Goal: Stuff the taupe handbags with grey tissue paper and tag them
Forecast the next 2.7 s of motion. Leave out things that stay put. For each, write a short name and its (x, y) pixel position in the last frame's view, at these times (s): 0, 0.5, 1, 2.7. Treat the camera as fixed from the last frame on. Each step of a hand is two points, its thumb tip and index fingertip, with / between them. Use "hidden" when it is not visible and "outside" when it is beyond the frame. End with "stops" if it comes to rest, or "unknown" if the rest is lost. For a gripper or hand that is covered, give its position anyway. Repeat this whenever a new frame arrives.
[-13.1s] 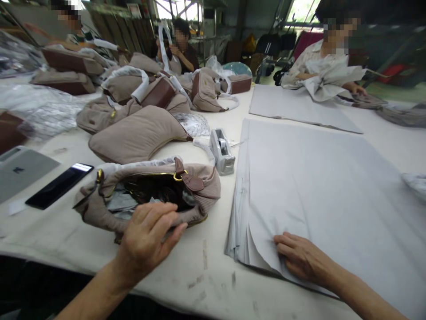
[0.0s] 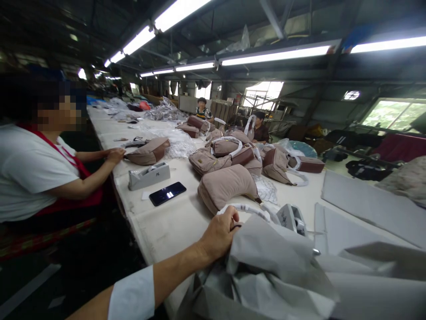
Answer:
taupe handbag with gold zipper: (230, 244) (214, 287) (214, 287) (199, 242)
grey tissue paper bunch: hidden (298, 271) (265, 263) (266, 208)
left hand: (238, 229)/(239, 224) (252, 285)/(255, 240) (242, 245)/(243, 239) (227, 284)/(206, 275)

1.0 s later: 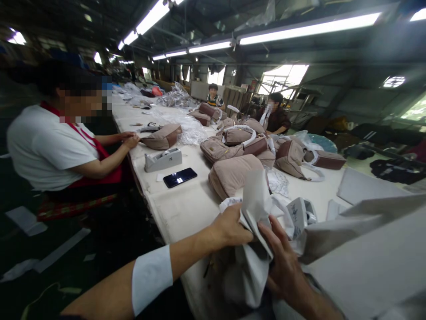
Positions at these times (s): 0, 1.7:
taupe handbag with gold zipper: (223, 267) (216, 222)
grey tissue paper bunch: (280, 249) (285, 197)
left hand: (256, 231)/(257, 225) (242, 262)/(220, 252)

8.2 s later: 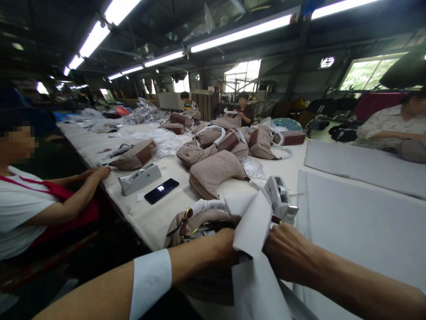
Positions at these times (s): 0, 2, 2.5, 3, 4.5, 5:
taupe handbag with gold zipper: (210, 249) (218, 259) (228, 257) (236, 269) (244, 274) (244, 268)
grey tissue paper bunch: (253, 253) (234, 256) (233, 248) (234, 246) (245, 261) (253, 256)
right hand: (270, 256)/(267, 256) (267, 269)/(261, 276) (272, 252)/(260, 247) (299, 270)/(290, 268) (313, 291)/(316, 298) unknown

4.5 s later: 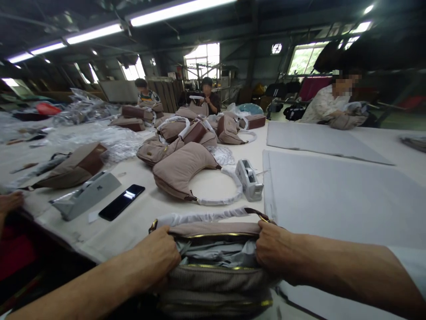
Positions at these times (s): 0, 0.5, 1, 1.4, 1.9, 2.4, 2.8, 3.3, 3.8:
taupe handbag with gold zipper: (216, 267) (216, 261) (215, 255) (213, 253) (212, 249) (228, 246) (221, 243) (213, 228) (215, 220)
grey tissue paper bunch: (216, 253) (223, 245) (230, 238) (202, 239) (198, 241) (191, 212) hidden hidden hidden

